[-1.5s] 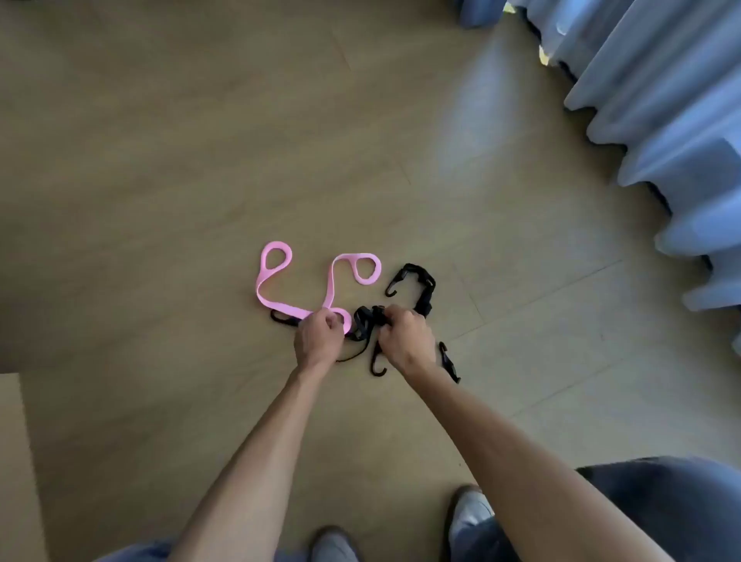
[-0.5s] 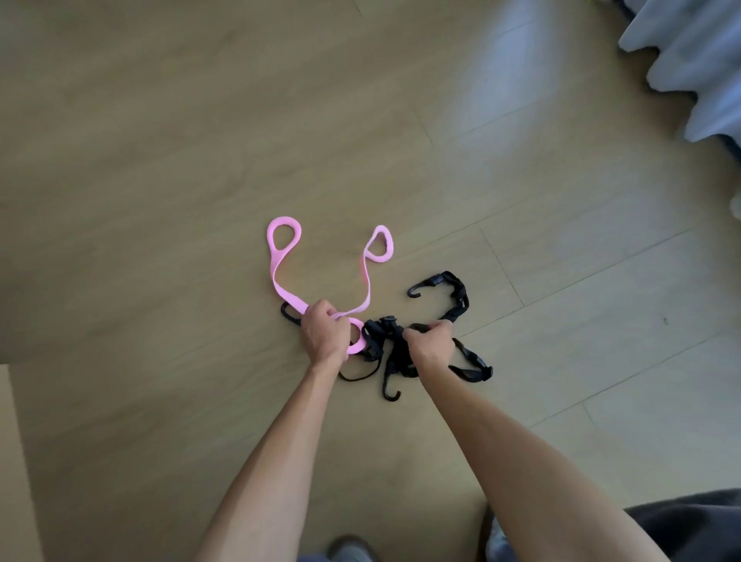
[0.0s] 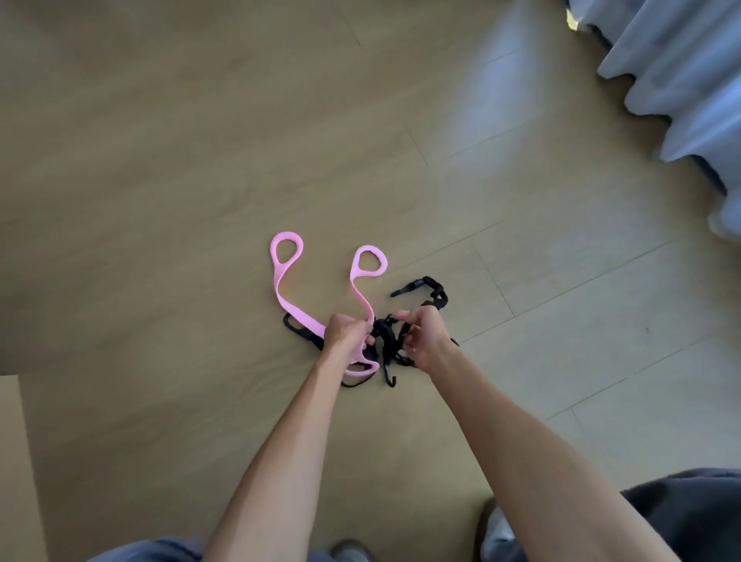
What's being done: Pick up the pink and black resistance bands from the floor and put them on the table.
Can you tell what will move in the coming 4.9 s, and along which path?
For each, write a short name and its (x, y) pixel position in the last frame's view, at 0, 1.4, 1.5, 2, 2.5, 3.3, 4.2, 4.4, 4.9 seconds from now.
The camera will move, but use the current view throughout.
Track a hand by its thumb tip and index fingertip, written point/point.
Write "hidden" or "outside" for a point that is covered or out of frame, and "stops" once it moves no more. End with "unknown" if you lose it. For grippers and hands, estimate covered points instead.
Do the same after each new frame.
pink resistance band with ring handles: (361, 295) hidden hidden hidden (304, 293) stops
black resistance band with hooks: (417, 321) (429, 251) (437, 221) (412, 218) (423, 173) (431, 277) (398, 324) stops

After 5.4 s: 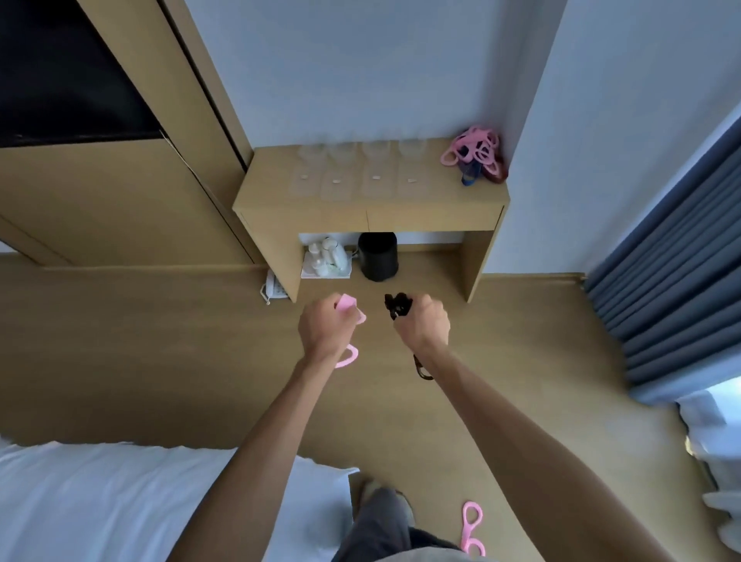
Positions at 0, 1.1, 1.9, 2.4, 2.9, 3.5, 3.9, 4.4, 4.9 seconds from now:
pink resistance band with ring handles: (350, 324) (344, 151) (348, 65) (420, 82) (473, 106) (463, 118) (462, 109) (462, 109) hidden
black resistance band with hooks: (403, 315) (375, 145) (365, 79) (438, 84) (486, 112) (478, 120) (475, 130) stops
left hand: (351, 311)/(354, 320) (344, 131)/(341, 135) (351, 61)/(348, 63) (429, 59)/(424, 73) (476, 96)/(467, 98) (463, 105)/(466, 109) (477, 86)/(482, 86) (523, 116)/(535, 114) (573, 239)/(601, 238)
right hand: (407, 316)/(406, 309) (376, 135)/(376, 127) (358, 67)/(365, 61) (441, 72)/(443, 64) (487, 102)/(486, 99) (486, 112)/(487, 110) (499, 96)/(497, 94) (532, 127)/(552, 119) (570, 264)/(611, 269)

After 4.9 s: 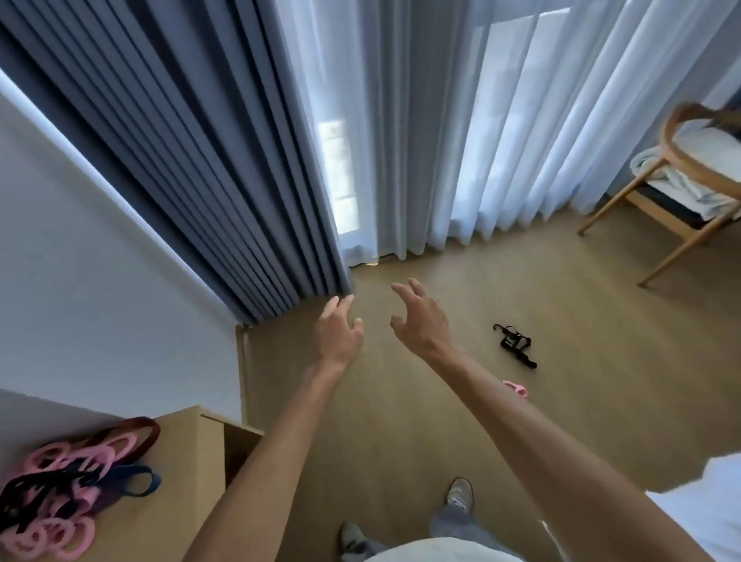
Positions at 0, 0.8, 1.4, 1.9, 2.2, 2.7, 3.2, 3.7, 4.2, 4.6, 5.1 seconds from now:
pink resistance band with ring handles: (515, 389) (515, 389) (515, 389) (515, 389) (515, 389) (515, 389) (508, 387) (507, 392) (522, 367) (581, 347) (576, 340)
black resistance band with hooks: (515, 345) (515, 345) (515, 345) (515, 345) (515, 345) (515, 345) (518, 341) (515, 348) (528, 356) (556, 345) (579, 316)
left hand: (356, 318)/(349, 294) (581, 244)/(574, 231) (622, 214)/(608, 204) (618, 268)/(603, 264) (590, 306)/(578, 304) (552, 357)/(547, 354) (530, 383)/(531, 382) (534, 391)/(517, 384) (528, 364)/(528, 359) (557, 337)/(562, 339) (614, 304)/(613, 311)
right hand: (399, 319)/(397, 286) (622, 247)/(616, 227) (651, 207)/(635, 192) (647, 240)/(621, 232) (609, 277)/(588, 274) (557, 327)/(547, 326) (532, 355)/(524, 354) (536, 371)/(522, 363) (532, 352)/(524, 346) (572, 335)/(555, 333) (627, 306)/(632, 305)

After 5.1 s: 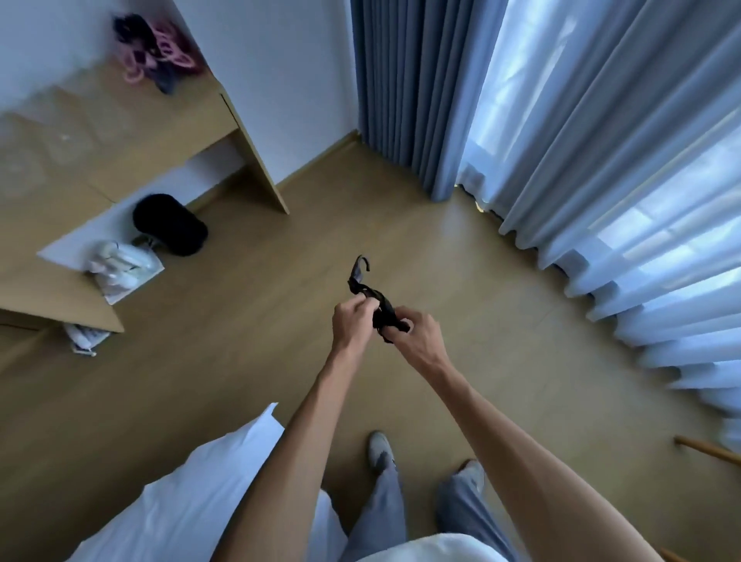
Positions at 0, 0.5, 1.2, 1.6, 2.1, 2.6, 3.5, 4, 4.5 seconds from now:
pink resistance band with ring handles: (383, 340) (292, 232) (195, 179) (129, 151) (61, 71) outside (91, 1) (93, 16) outside
black resistance band with hooks: (376, 304) (305, 216) (194, 96) (144, 119) (29, 6) outside (106, 4) (101, 9) (115, 20)
left hand: (375, 309)/(376, 318) (280, 176)/(280, 193) (152, 146)/(149, 132) (111, 119)/(104, 109) (29, 37)/(31, 44) outside outside outside/(90, 9) outside
right hand: (388, 332)/(390, 335) (318, 255)/(318, 260) (232, 136)/(214, 126) (158, 118)/(157, 95) (68, 35)/(60, 18) outside outside outside outside

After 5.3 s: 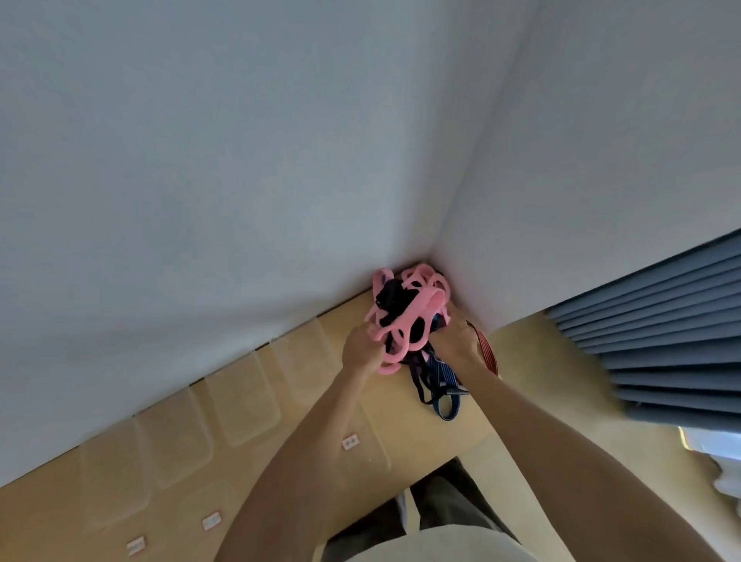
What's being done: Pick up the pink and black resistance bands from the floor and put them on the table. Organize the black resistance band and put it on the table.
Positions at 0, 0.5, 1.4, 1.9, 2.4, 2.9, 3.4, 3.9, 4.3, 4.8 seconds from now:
pink resistance band with ring handles: (410, 321) (410, 320) (429, 318) (426, 307) (418, 281) (396, 266) (316, 363) (242, 473) (212, 541) outside
left hand: (374, 343)/(384, 338) (378, 340)/(387, 335) (401, 339)/(398, 346) (395, 322)/(401, 327) (413, 281)/(402, 266) (377, 261)/(377, 231) (327, 378)/(314, 372) (223, 492)/(230, 485) outside outside
right hand: (437, 333)/(443, 304) (429, 346)/(420, 324) (461, 322)/(455, 332) (454, 313)/(449, 315) (424, 270)/(419, 282) (413, 259)/(408, 264) (320, 361)/(337, 323) (242, 511)/(235, 504) outside outside

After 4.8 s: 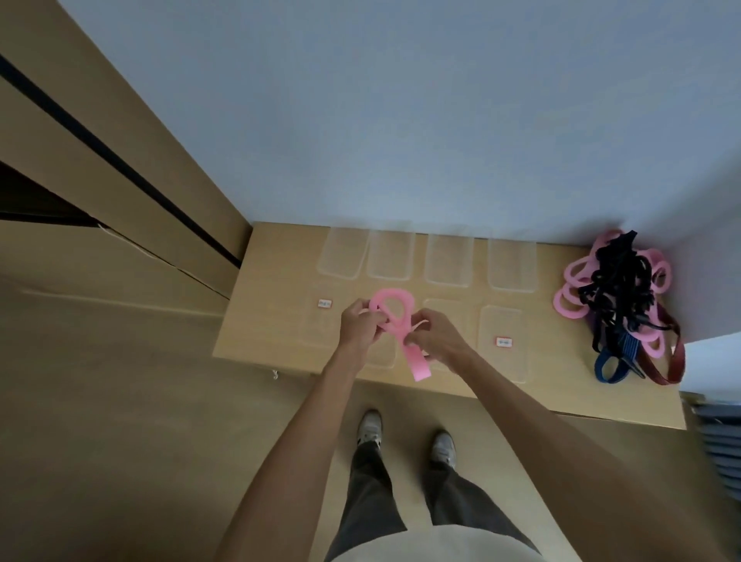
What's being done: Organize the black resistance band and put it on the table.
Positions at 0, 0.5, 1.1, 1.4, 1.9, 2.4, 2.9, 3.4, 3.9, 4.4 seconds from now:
pink resistance band with ring handles: (399, 328) (371, 330) (373, 322) (373, 322) (373, 322) (373, 322) (373, 322) hidden hidden hidden
black resistance band with hooks: (622, 290) (622, 290) (622, 290) (622, 290) (625, 284) (633, 290) (702, 258) outside outside outside
left hand: (383, 323)/(383, 312) (357, 316)/(361, 314) (412, 284)/(421, 281) (515, 275)/(523, 275) (617, 273)/(618, 279) (631, 264)/(638, 255) (721, 235)/(678, 252) outside outside outside
right hand: (408, 342)/(409, 327) (374, 343)/(379, 327) (478, 322)/(484, 313) (579, 301)/(583, 292) (654, 308)/(656, 294) (678, 319)/(660, 308) outside outside outside outside

